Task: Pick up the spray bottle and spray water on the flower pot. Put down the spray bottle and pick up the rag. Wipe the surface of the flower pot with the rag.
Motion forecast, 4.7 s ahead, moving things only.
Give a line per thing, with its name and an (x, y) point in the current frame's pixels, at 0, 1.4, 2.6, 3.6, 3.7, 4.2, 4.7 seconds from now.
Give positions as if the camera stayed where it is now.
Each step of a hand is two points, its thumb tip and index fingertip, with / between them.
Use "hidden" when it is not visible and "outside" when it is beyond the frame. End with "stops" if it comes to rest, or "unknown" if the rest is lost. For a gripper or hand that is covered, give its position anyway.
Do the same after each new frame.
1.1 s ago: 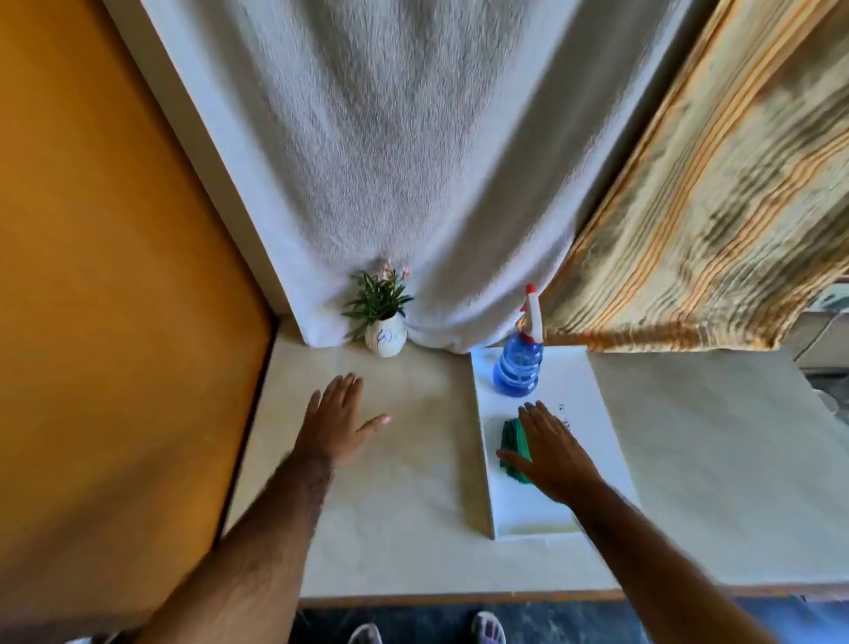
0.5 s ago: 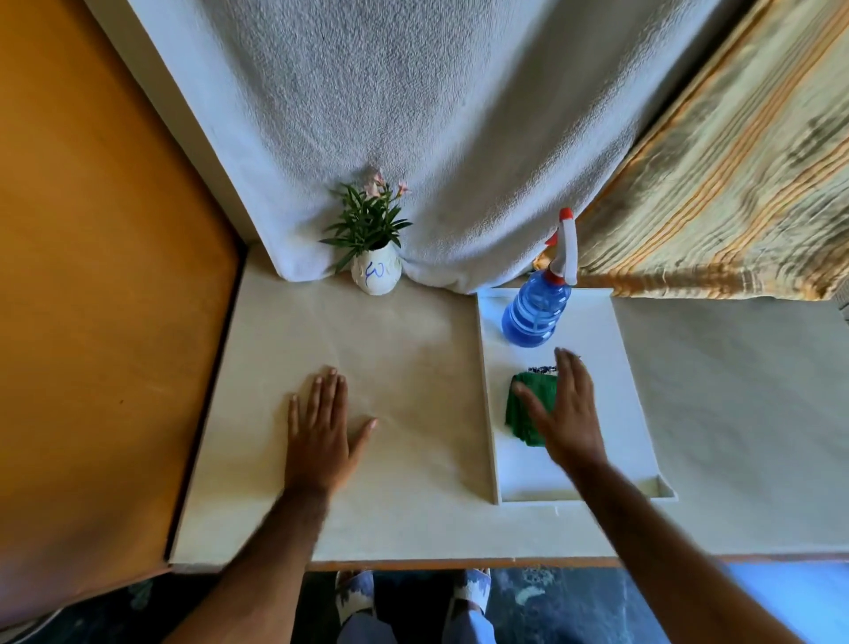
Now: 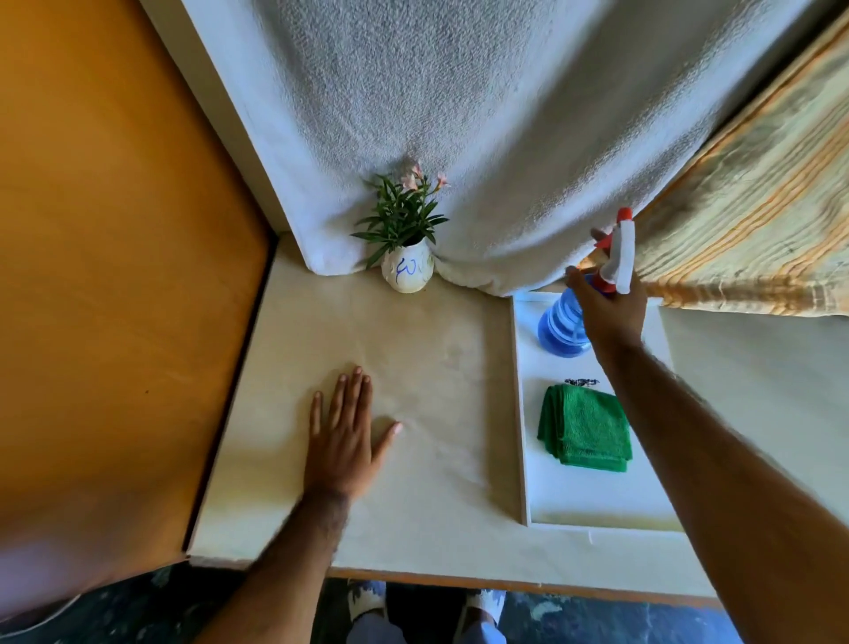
blue spray bottle: (581, 305) (450, 369) (586, 310) stops
green folded rag: (585, 426) (585, 426) (585, 426) (454, 373) (412, 339) (380, 285) (371, 309)
right hand: (572, 273)/(594, 241) (413, 314)/(419, 319) (567, 293)/(589, 284) (482, 382)/(460, 360) (435, 348)/(413, 334) (400, 300)/(374, 286) (408, 317)/(369, 310)

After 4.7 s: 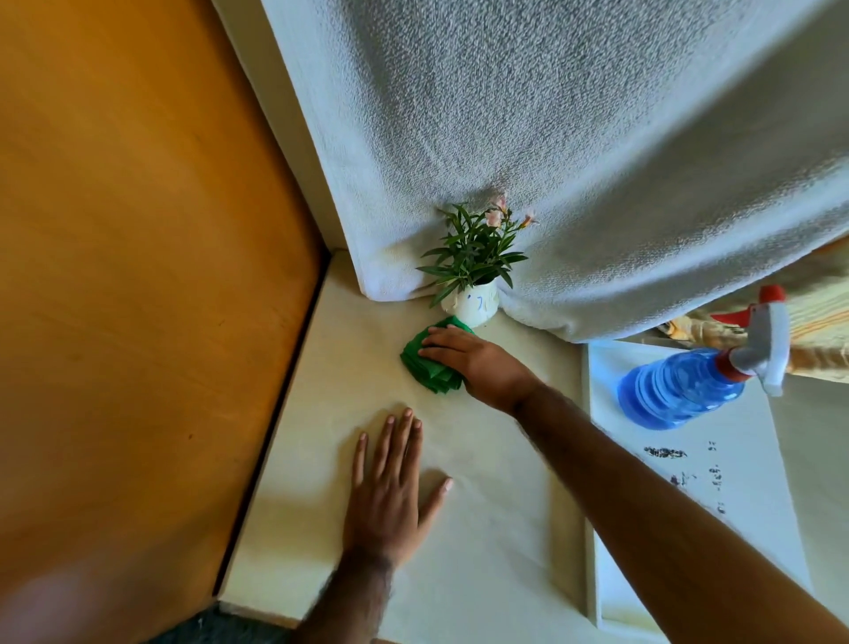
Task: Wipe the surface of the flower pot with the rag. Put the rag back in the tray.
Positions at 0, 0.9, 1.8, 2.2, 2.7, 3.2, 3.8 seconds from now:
green folded rag: (435, 356) (457, 334) (468, 345) (468, 336) (464, 341) (441, 357) (494, 411)
right hand: (471, 362)/(428, 349) (475, 337)/(453, 323) (491, 344)/(462, 333) (488, 340)/(463, 323) (483, 343)/(457, 333) (481, 368)/(436, 348) (533, 422)/(493, 383)

